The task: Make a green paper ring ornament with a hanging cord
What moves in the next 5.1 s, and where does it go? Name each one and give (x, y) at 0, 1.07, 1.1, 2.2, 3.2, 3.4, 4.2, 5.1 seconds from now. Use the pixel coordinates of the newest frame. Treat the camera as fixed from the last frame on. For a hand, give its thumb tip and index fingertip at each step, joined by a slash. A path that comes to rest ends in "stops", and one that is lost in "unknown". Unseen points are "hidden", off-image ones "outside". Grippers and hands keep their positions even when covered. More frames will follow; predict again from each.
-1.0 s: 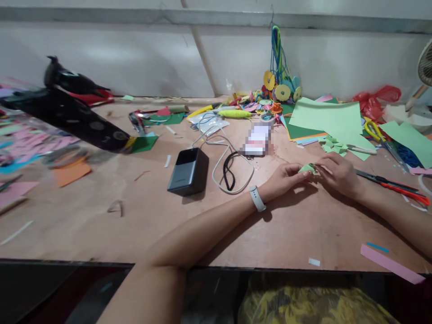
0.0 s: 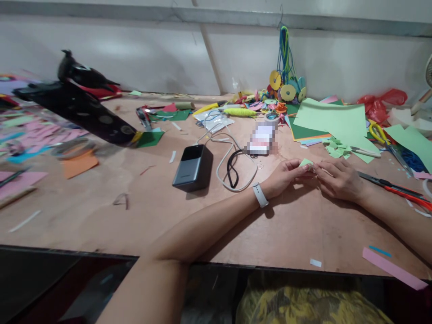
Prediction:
green folded paper assembly: (306, 163) (313, 179) (312, 178) (309, 170) (311, 173) stops
small green folded paper piece: (315, 167) (320, 176) (319, 176) (320, 169) (318, 170) stops
left hand: (312, 168)/(314, 170) (318, 184)/(321, 187) (318, 184)/(320, 186) (315, 173)/(316, 181) (311, 178)/(318, 178) (312, 178)/(318, 179) (312, 178)/(319, 178) (315, 178)/(319, 182)
right hand: (317, 178)/(310, 168) (320, 178)/(323, 184) (319, 176)/(322, 183) (321, 170)/(318, 166) (324, 174)/(315, 167) stops

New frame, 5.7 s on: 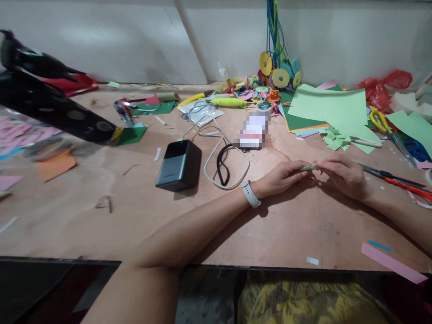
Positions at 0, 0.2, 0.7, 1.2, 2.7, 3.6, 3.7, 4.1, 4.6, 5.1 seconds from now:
left hand: (309, 174)/(318, 173) (309, 174)/(318, 172) (309, 175)/(318, 173) (309, 175)/(318, 173) (310, 175)/(318, 176) (311, 175)/(316, 178) (311, 176)/(316, 179) (311, 175)/(316, 179) (315, 177)/(315, 184) (313, 172)/(313, 183)
right hand: (323, 171)/(312, 168) (322, 172)/(311, 169) (321, 172)/(310, 168) (321, 173)/(311, 167) (320, 175)/(310, 173) (320, 176)/(311, 176) (320, 177)/(311, 178) (320, 174)/(313, 174) stops

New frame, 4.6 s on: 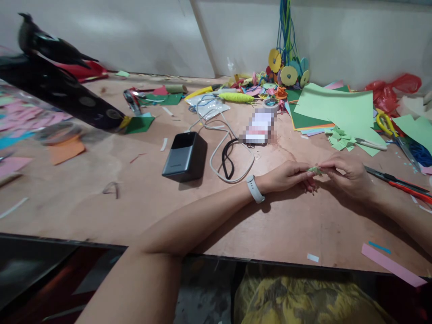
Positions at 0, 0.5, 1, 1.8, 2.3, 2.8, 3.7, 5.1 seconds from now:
left hand: (319, 175)/(318, 183) (318, 171)/(317, 182) (320, 173)/(316, 184) (317, 165)/(310, 179) (316, 163)/(312, 176) (320, 167)/(313, 177) (321, 171)/(316, 177) (323, 177)/(316, 180)
right hand: (322, 171)/(315, 172) (321, 167)/(318, 172) (317, 170)/(317, 175) (320, 164)/(318, 166) (317, 166)/(314, 167) (316, 167)/(315, 164) (334, 147)/(333, 148) (330, 148)/(329, 150)

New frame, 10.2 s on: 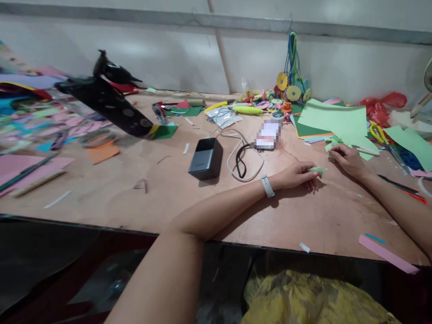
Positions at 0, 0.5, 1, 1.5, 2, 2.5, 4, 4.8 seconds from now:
green folded paper assembly: (317, 170) (316, 163) stops
small green folded paper piece: (329, 148) (325, 156) (323, 158) stops
left hand: (324, 173)/(317, 179) (320, 167)/(318, 171) (320, 166)/(317, 170) (318, 167)/(319, 167) (319, 166)/(319, 165) (319, 167)/(320, 166) (319, 167)/(321, 167) (321, 168)/(321, 170)
right hand: (330, 151)/(329, 153) (324, 156)/(324, 155) (324, 158)/(322, 156) (324, 159)/(321, 157) (326, 158)/(322, 156) stops

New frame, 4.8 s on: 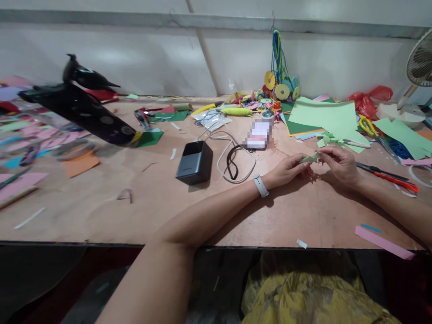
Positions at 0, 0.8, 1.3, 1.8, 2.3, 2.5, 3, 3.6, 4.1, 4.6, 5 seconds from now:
right hand: (319, 154)/(316, 154) (320, 153)/(317, 154) (320, 153)/(316, 155) (319, 154)/(315, 155) (320, 154)/(316, 154) (320, 154)/(315, 154) (320, 154)/(315, 155) (317, 156)/(313, 157) (317, 162)/(313, 160) (319, 165)/(316, 164) (319, 168)/(316, 167)

